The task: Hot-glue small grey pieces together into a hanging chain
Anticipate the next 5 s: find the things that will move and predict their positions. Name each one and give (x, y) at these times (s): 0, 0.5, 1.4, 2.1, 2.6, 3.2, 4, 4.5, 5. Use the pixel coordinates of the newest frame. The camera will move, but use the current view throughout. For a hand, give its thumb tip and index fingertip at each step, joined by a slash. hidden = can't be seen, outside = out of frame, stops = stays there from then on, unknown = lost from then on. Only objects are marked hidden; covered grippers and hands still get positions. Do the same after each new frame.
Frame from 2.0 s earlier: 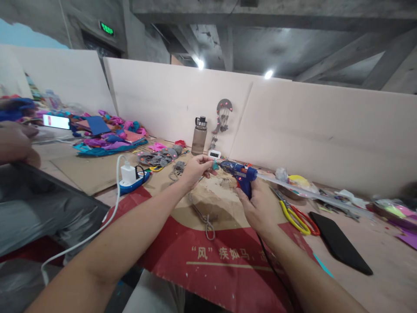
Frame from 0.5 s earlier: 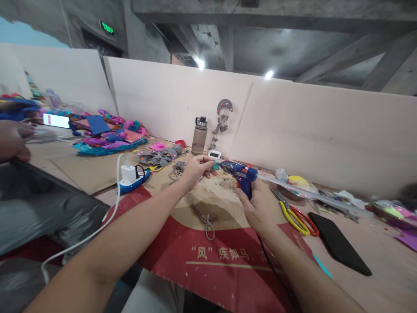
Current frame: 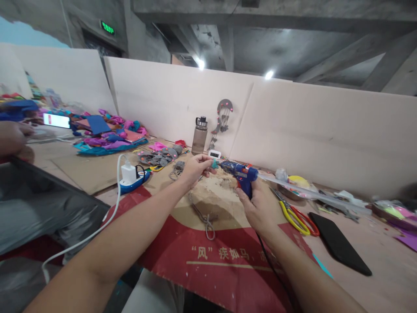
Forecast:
blue hot glue gun: (242, 174) (248, 185) (259, 193) stops
small teal and grey piece: (214, 164) (217, 165) (230, 179) (231, 179) (231, 180) (230, 183) (235, 186) (244, 182) (227, 194)
grey string: (208, 226) (207, 225) (209, 226) (209, 224) (210, 223) (209, 223) (210, 222) (215, 221) (212, 222)
left hand: (216, 161)/(213, 161) (215, 164)/(215, 164) (228, 179)/(230, 177) (231, 178)/(230, 180) (232, 179)/(230, 181) (231, 180)/(230, 181) (235, 182)/(234, 183) (212, 176)/(211, 182) (209, 172)/(205, 179)
right hand: (239, 186)/(240, 176) (246, 192)/(251, 194) (233, 182)/(235, 184) (233, 182)/(231, 186) (234, 181)/(234, 189) (234, 181)/(238, 181) (237, 184)/(239, 189) (248, 181)/(247, 187) (231, 192)/(232, 198)

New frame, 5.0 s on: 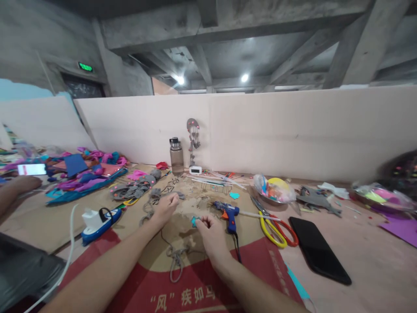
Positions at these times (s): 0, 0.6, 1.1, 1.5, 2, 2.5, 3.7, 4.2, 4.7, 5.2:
small teal and grey piece: (194, 222) (202, 212) (201, 212) (203, 212) (199, 217) (198, 214) (197, 216) (198, 213) stops
left hand: (180, 197)/(176, 206) (191, 206)/(194, 205) (190, 201)/(185, 220) (198, 211)/(200, 210) (200, 215)/(201, 215) (198, 211)/(199, 213) (199, 213)/(198, 216) (199, 216)/(199, 210) (189, 200)/(190, 207) (188, 199)/(183, 207)
right hand: (197, 219)/(200, 225) (204, 210)/(208, 216) (204, 210)/(207, 216) (206, 209)/(208, 216) (201, 215)/(202, 220) (202, 214)/(201, 212) (201, 215)/(200, 217) (203, 213)/(203, 216) stops

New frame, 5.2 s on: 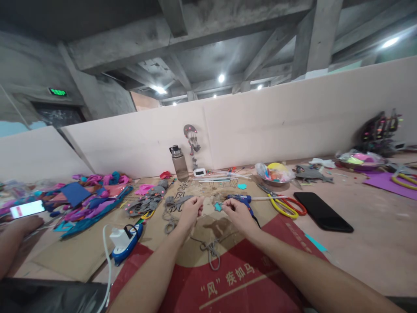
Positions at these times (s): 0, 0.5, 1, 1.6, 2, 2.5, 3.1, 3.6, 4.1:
small teal and grey piece: (218, 207) (218, 208) (218, 208) (214, 213) (230, 189) (215, 209) (214, 213) (212, 219) (216, 211)
left hand: (205, 197)/(202, 206) (204, 198)/(204, 200) (202, 196)/(200, 205) (207, 202)/(206, 200) (204, 197)/(204, 204) (210, 206)/(209, 209) (212, 217)/(211, 225) (216, 217)/(218, 217) (216, 217)/(215, 220)
right hand: (223, 205)/(224, 210) (223, 205)/(224, 210) (222, 206)/(223, 210) (223, 217)/(219, 216) (235, 193)/(235, 195) (221, 209)/(221, 212) (220, 213)/(220, 216) (217, 220)/(215, 221) (221, 209)/(222, 213)

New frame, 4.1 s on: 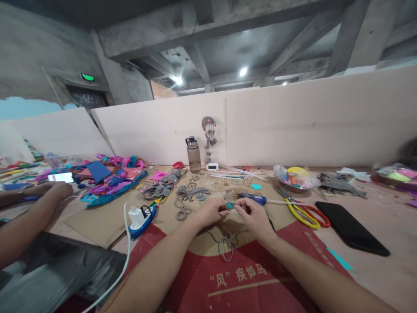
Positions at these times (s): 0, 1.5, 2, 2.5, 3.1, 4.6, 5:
blue hot glue gun: (258, 200) (258, 200) (258, 200) (258, 200) hidden hidden (254, 184)
small teal and grey piece: (229, 206) (229, 203) (202, 186) (183, 179) (202, 182) (222, 179) (216, 186)
grey string: (225, 245) (225, 244) (226, 246) (203, 228) (222, 249) stops
left hand: (228, 212)/(227, 215) (230, 203)/(229, 205) (206, 184)/(202, 186) (182, 175)/(179, 178) (205, 182)/(202, 183) (224, 178)/(222, 181) (219, 186)/(218, 189)
right hand: (236, 205)/(237, 209) (236, 205)/(234, 209) (235, 204)/(232, 208) (227, 241)/(220, 245) (244, 200)/(243, 207) unknown

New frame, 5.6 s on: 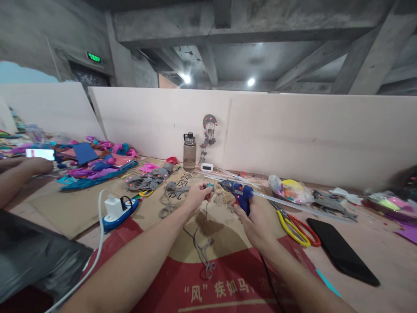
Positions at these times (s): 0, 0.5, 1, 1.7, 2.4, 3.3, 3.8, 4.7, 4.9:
right hand: (238, 203)/(236, 194) (233, 205)/(232, 199) (232, 206)/(232, 200) (233, 207)/(232, 200) (233, 207)/(232, 200) (233, 208)/(233, 202) (233, 208)/(233, 202) (239, 202)/(238, 200) (241, 202)/(241, 203)

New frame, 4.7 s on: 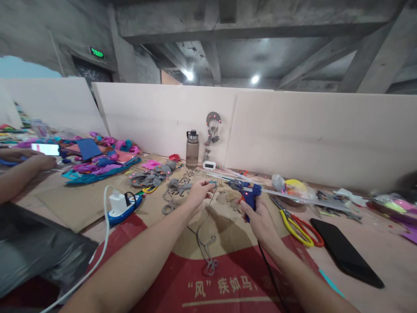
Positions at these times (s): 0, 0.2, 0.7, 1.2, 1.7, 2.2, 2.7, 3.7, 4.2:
blue hot glue gun: (250, 193) (248, 194) (247, 204) hidden hidden hidden hidden (256, 206) hidden
small teal and grey piece: (214, 183) (214, 184) (221, 187) (221, 185) (222, 187) (225, 190) (226, 191) (224, 192) (227, 193)
left hand: (217, 185)/(213, 186) (217, 185)/(213, 186) (226, 188)/(221, 188) (224, 188)/(222, 188) (226, 188)/(224, 186) (230, 190)/(228, 190) (231, 192)/(230, 191) (224, 190)/(223, 191) (228, 192)/(228, 192)
right hand: (243, 200)/(241, 198) (244, 200)/(244, 201) (247, 199)/(252, 201) (227, 190)/(231, 187) (232, 186)/(229, 187) (230, 186)/(229, 191) (230, 187)/(230, 193) (227, 189)/(225, 196) (229, 189)/(230, 192)

